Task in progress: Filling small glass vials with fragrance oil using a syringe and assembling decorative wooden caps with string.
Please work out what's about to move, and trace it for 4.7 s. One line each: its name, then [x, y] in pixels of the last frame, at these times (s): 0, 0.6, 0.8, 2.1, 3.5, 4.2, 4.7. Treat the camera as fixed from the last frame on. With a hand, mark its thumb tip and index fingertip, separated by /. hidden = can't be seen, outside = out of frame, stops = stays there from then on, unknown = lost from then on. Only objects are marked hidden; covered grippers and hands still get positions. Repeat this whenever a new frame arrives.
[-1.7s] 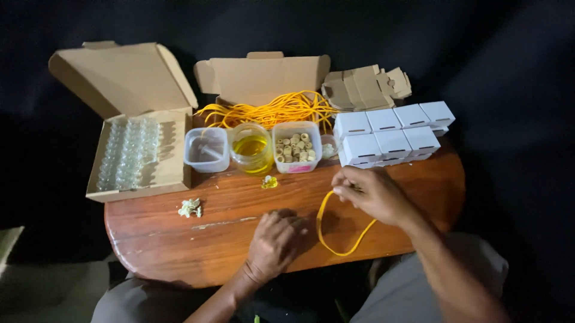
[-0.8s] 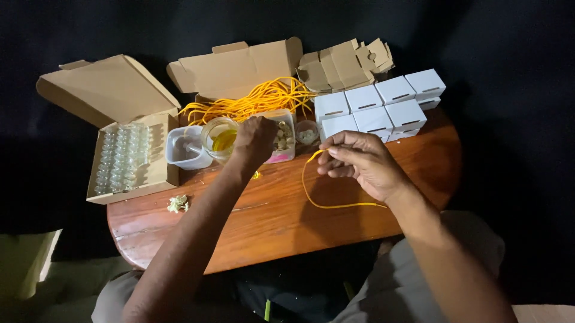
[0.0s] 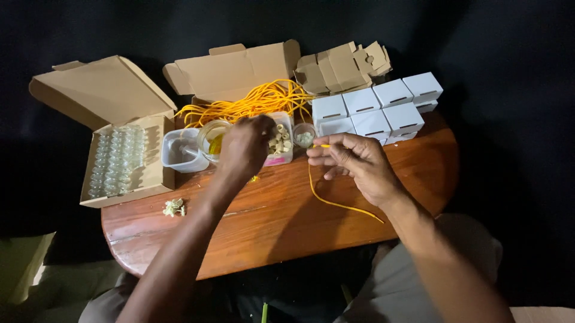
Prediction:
orange cord: [322, 200] [290, 222] [345, 208] [319, 173] [308, 174] [317, 189] [320, 191]
left hand: [268, 138]/[272, 132] [271, 207]/[280, 198] [269, 205]/[278, 195] [274, 205]/[279, 197] [268, 202]/[272, 194] [274, 206]/[275, 200] [282, 217]/[272, 203]
right hand: [330, 146]/[315, 141] [282, 195]/[287, 209] [287, 195]/[283, 191] [280, 202]/[278, 202] [271, 203]/[265, 202] [278, 204]/[276, 203] [281, 206]/[277, 207]

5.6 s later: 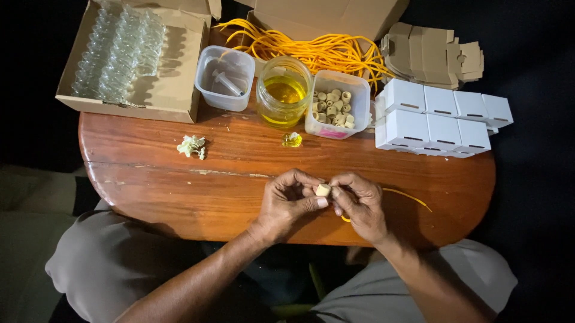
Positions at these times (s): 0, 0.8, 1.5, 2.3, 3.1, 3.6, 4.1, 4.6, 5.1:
orange cord: [390, 190] [410, 192] [390, 184] [389, 184] [376, 183] [370, 185] [341, 232] [344, 229] [339, 235]
left hand: [331, 203]/[322, 185] [322, 193]/[318, 178] [330, 192]/[329, 182] [321, 183]/[322, 183] [322, 186]/[323, 176] [317, 185]/[314, 175] [316, 185]/[312, 175] [329, 192]/[321, 182] [319, 190]/[318, 188]
right hand: [334, 189]/[331, 189] [341, 181]/[336, 180] [338, 186]/[331, 188] [329, 186]/[325, 188] [330, 191]/[326, 186] [326, 187]/[324, 188] [324, 191]/[319, 187] [328, 190]/[320, 191] [321, 192]/[316, 185]

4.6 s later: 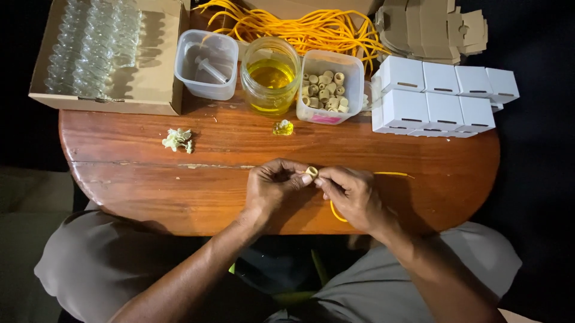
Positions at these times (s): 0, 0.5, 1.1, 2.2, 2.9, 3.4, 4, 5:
orange cord: [340, 218] [335, 225] [299, 173] [308, 194] [302, 183] [265, 168] [263, 168] [337, 163]
left hand: [324, 180]/[315, 171] [313, 179]/[312, 177] [229, 126]/[233, 127] [308, 183]/[303, 158] [293, 167]/[289, 148] [316, 186]/[316, 168] [315, 187]/[318, 168] [280, 181]/[272, 191]
right hand: [322, 179]/[314, 181] [315, 181]/[309, 174] [314, 184]/[314, 174] [317, 189]/[312, 187] [337, 177]/[328, 169] [325, 186]/[317, 188] [323, 184]/[318, 182] [406, 139]/[404, 149]

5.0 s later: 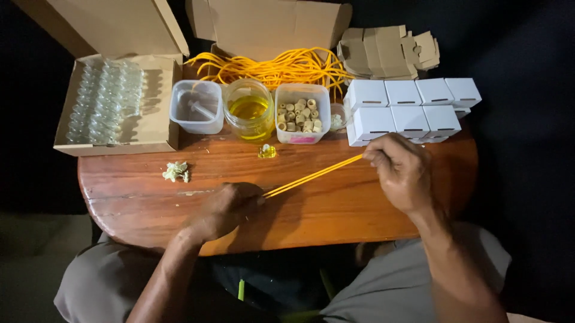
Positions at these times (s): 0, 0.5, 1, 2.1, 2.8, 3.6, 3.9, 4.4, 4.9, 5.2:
orange cord: [313, 176] [291, 198] [293, 194] [265, 181] [253, 174] [253, 174] [255, 175] [248, 172] [261, 177] [260, 177]
wooden cap: hidden [264, 203] [265, 202] [251, 199] [243, 193] [243, 194] [244, 194] [243, 192] stops
small wooden bead: hidden hidden hidden hidden hidden hidden hidden [307, 133] [312, 190] [309, 193]
right hand: [367, 148]/[367, 157] [322, 179]/[329, 185] [318, 184]/[323, 191] [317, 106]/[309, 100] [299, 98]/[304, 117] [307, 103]/[301, 107] [307, 96]/[303, 111] [310, 139]/[304, 129] [315, 195]/[313, 186] [312, 196]/[310, 189]

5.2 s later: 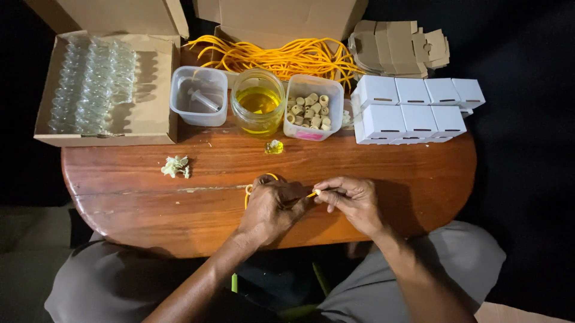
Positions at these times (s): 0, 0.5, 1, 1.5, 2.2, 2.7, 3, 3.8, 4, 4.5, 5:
orange cord: [270, 176] [271, 176] [277, 173] [332, 198] [350, 200] [324, 199] [368, 191] [332, 205] [331, 205] [325, 205] [374, 196]
wooden cap: [249, 189] [250, 189] [258, 185] hidden hidden [307, 202] [307, 201] [306, 202] [307, 203] [306, 202] hidden
left hand: [314, 201]/[301, 209] [310, 204]/[304, 207] [325, 209]/[320, 194] [321, 204]/[316, 197] [314, 215]/[318, 204] [320, 208]/[322, 201] [310, 197]/[311, 194] [306, 191]/[307, 194] [310, 193]/[309, 196] [305, 192]/[304, 198] [314, 197]/[313, 192]
right hand: [320, 194]/[319, 187] [313, 201]/[312, 195] [317, 198]/[320, 199] [355, 183]/[350, 191] [392, 157]/[389, 161] [323, 200]/[313, 193] [321, 200]/[315, 195] [303, 210]/[308, 200] [302, 214]/[310, 199] [310, 205]/[311, 205] [317, 199]/[311, 200]

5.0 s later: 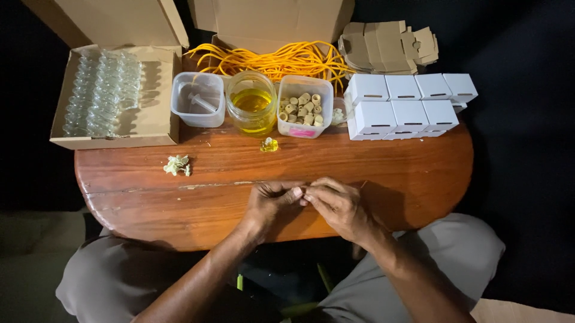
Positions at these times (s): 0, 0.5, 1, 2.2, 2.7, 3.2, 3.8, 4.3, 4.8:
orange cord: [362, 186] [367, 184] [362, 179] [332, 163] [316, 175] [372, 170] [367, 166] [365, 164] [362, 164]
wooden cap: hidden hidden hidden [318, 164] [314, 175] [317, 168] [312, 165] [311, 163] [302, 167]
small glass vial of yellow oil: [269, 144] [269, 144] [269, 144] [274, 152] [304, 186] [281, 171] [274, 165] [298, 172] [274, 178]
left hand: [307, 190]/[307, 186] [312, 195]/[309, 188] [310, 190]/[308, 189] [275, 164]/[271, 148] [313, 190]/[310, 178] [287, 177]/[282, 162] [284, 178]/[279, 153] [306, 197]/[297, 147] [273, 189]/[280, 185]
right hand: [308, 191]/[303, 192] [312, 198]/[311, 198] [314, 191]/[312, 189] [319, 165]/[316, 160] [316, 173]/[306, 166] [315, 169]/[311, 162] [318, 167]/[312, 161] [310, 166]/[310, 161] [307, 172]/[300, 163]

